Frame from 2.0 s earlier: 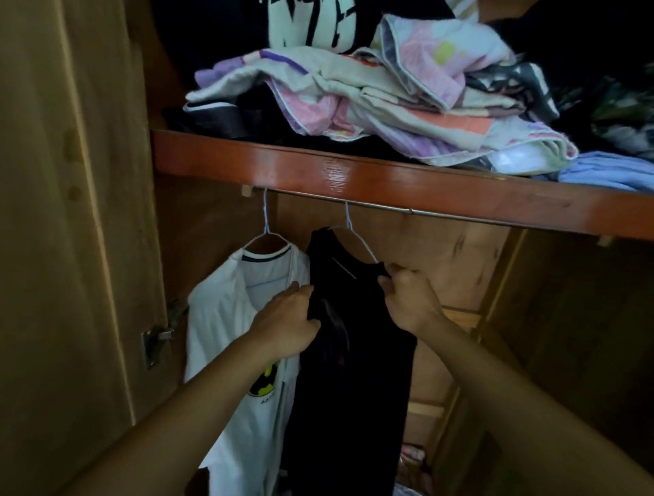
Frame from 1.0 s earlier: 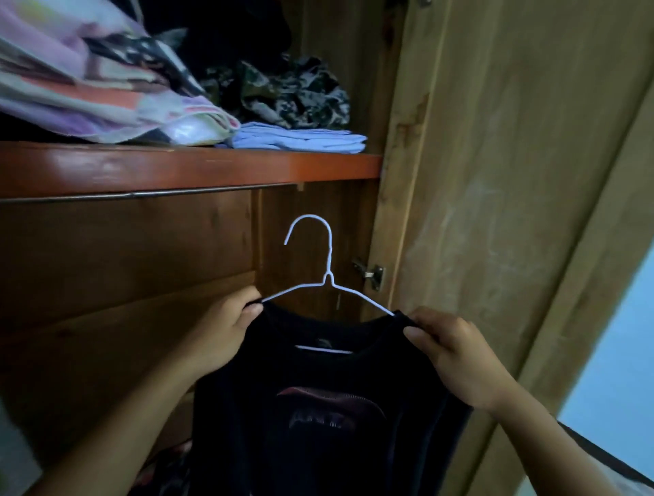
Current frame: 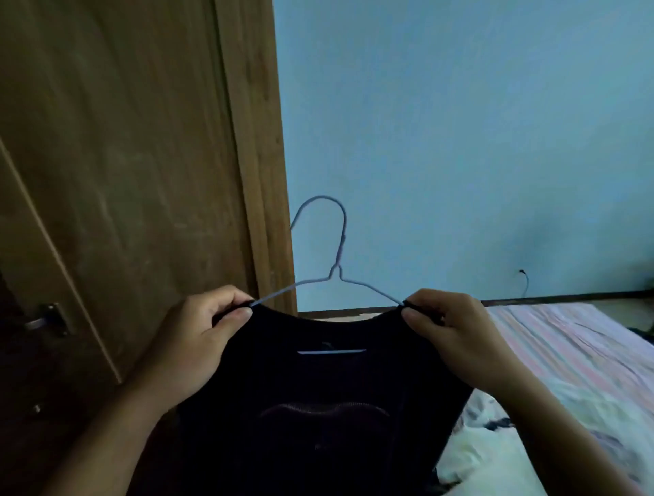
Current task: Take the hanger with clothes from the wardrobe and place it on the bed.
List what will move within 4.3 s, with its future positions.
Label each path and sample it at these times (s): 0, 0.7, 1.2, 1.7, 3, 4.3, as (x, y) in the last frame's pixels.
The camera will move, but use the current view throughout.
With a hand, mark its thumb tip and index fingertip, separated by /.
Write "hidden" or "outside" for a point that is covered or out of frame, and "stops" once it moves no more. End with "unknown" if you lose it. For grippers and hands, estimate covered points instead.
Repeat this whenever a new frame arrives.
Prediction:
black shirt on a wire hanger: (325, 404) outside outside outside (567, 476) hidden
left hand: (250, 308)/(261, 309) (415, 352)/(419, 362) (527, 415)/(530, 421) (568, 419)/(569, 422) (561, 425)/(554, 406) (256, 354)/(230, 300)
right hand: (404, 313)/(407, 325) (622, 465)/(624, 484) outside outside (604, 458)/(612, 446) (266, 350)/(246, 308)

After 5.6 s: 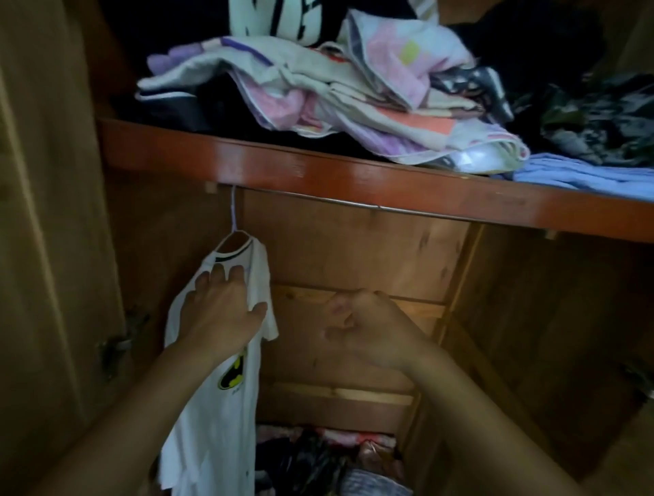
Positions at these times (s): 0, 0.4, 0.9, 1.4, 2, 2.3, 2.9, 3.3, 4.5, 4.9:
white Batman T-shirt on a wire hanger: (220, 373) (217, 369) (243, 366) (259, 348) (341, 402) (439, 482) outside hidden hidden hidden
left hand: (266, 299)/(239, 269) (225, 296)/(214, 283) (237, 293)/(247, 302) (253, 289)/(250, 283) (284, 302)/(281, 266) (380, 346)/(378, 333) outside unknown
right hand: (316, 330)/(318, 312) (250, 283)/(251, 287) (248, 261)/(252, 270) (293, 245)/(290, 250) (422, 335)/(422, 352) (572, 433)/(582, 467) unknown

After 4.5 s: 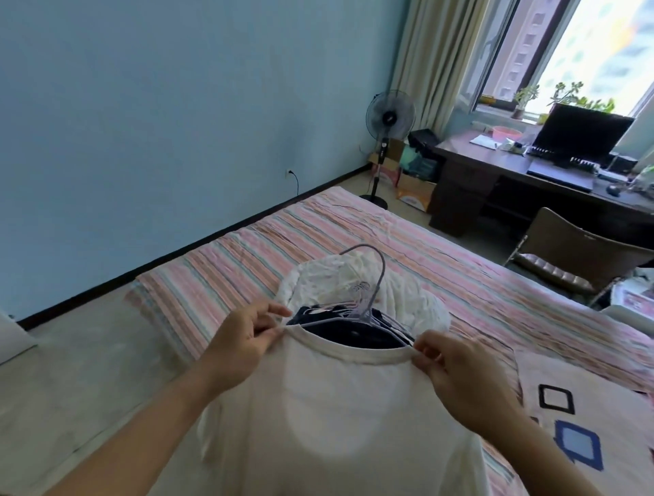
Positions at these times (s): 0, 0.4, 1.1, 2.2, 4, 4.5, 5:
white Batman T-shirt on a wire hanger: (342, 424) (358, 362) (350, 354) (286, 397) stops
left hand: (282, 327)/(290, 318) (329, 297)/(336, 294) (347, 342)/(345, 315) (235, 342)/(218, 313) unknown
right hand: (412, 354)/(414, 357) (410, 310)/(411, 314) (386, 322)/(383, 313) (228, 337)/(231, 314) unknown

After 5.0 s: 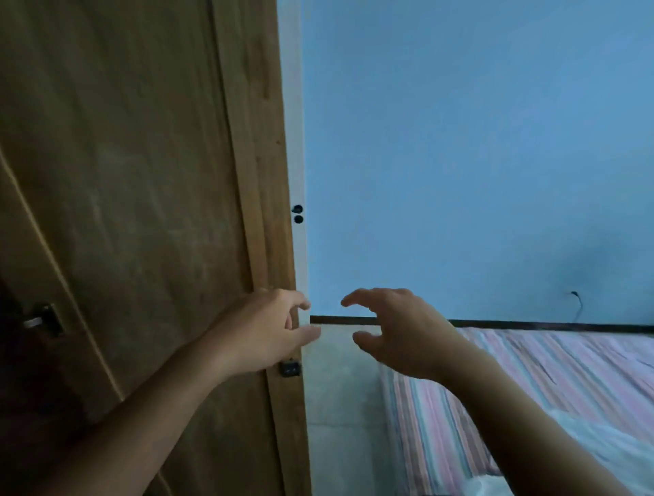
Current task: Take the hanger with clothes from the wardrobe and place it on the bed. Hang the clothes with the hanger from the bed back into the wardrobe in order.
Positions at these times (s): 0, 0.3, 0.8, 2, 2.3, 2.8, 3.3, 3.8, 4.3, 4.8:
white Batman T-shirt on a wire hanger: (490, 487) (490, 487) (490, 487) outside outside outside outside (434, 485) (215, 405) (103, 416)
left hand: (325, 324)/(316, 296) (407, 360)/(401, 329) (574, 448)/(565, 416) outside/(594, 495) (580, 491)/outside outside (537, 453)/(553, 461) (367, 381)/(387, 372) (118, 341)/(133, 338) outside
right hand: (352, 329)/(340, 299) (431, 371)/(429, 319) outside outside outside outside outside (548, 456)/(536, 434) (296, 323)/(295, 333) (153, 308)/(150, 318)

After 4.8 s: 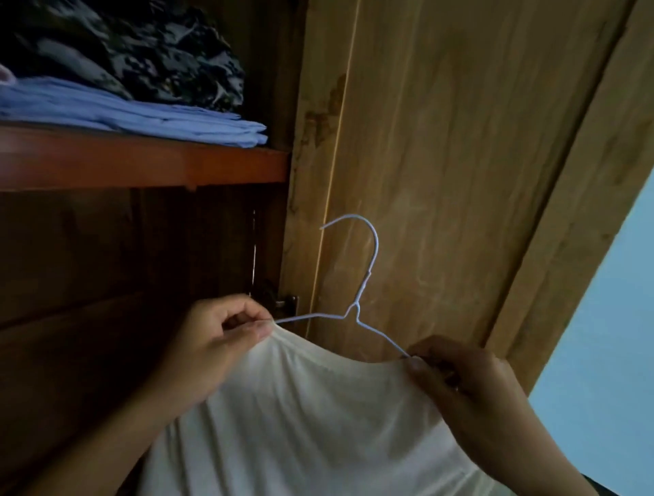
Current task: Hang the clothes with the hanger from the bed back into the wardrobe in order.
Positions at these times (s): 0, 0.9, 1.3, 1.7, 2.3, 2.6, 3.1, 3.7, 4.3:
white Batman T-shirt on a wire hanger: (312, 424) (215, 364) (190, 342) (189, 344) (182, 354) (186, 381) (186, 381) (186, 381) hidden
left hand: (281, 328)/(278, 329) (108, 227)/(100, 180) (100, 228)/(80, 177) (95, 234)/(81, 176) (154, 254)/(148, 212) (192, 294)/(188, 283) (319, 391)/(313, 356) outside/(516, 460) outside
right hand: (409, 363)/(403, 372) (217, 259)/(220, 270) (185, 223)/(206, 232) (200, 238)/(204, 242) (212, 271)/(208, 281) (223, 319)/(228, 313) (341, 389)/(341, 359) outside/(540, 480) outside

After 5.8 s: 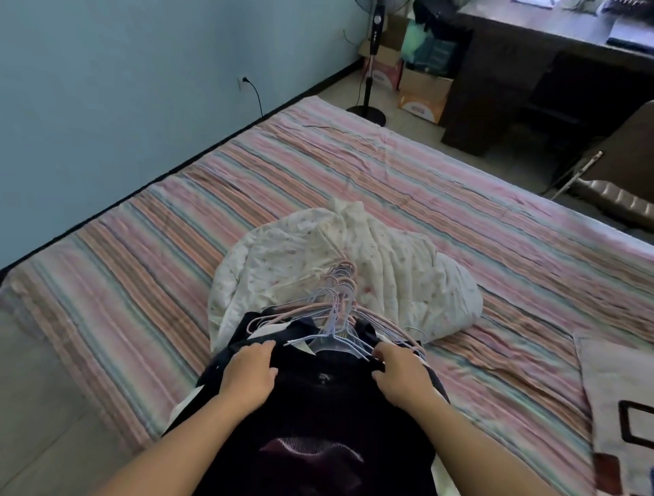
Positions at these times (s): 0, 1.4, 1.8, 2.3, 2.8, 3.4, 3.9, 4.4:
left hand: (277, 364)/(273, 339) outside unknown
right hand: (376, 369)/(374, 357) outside unknown

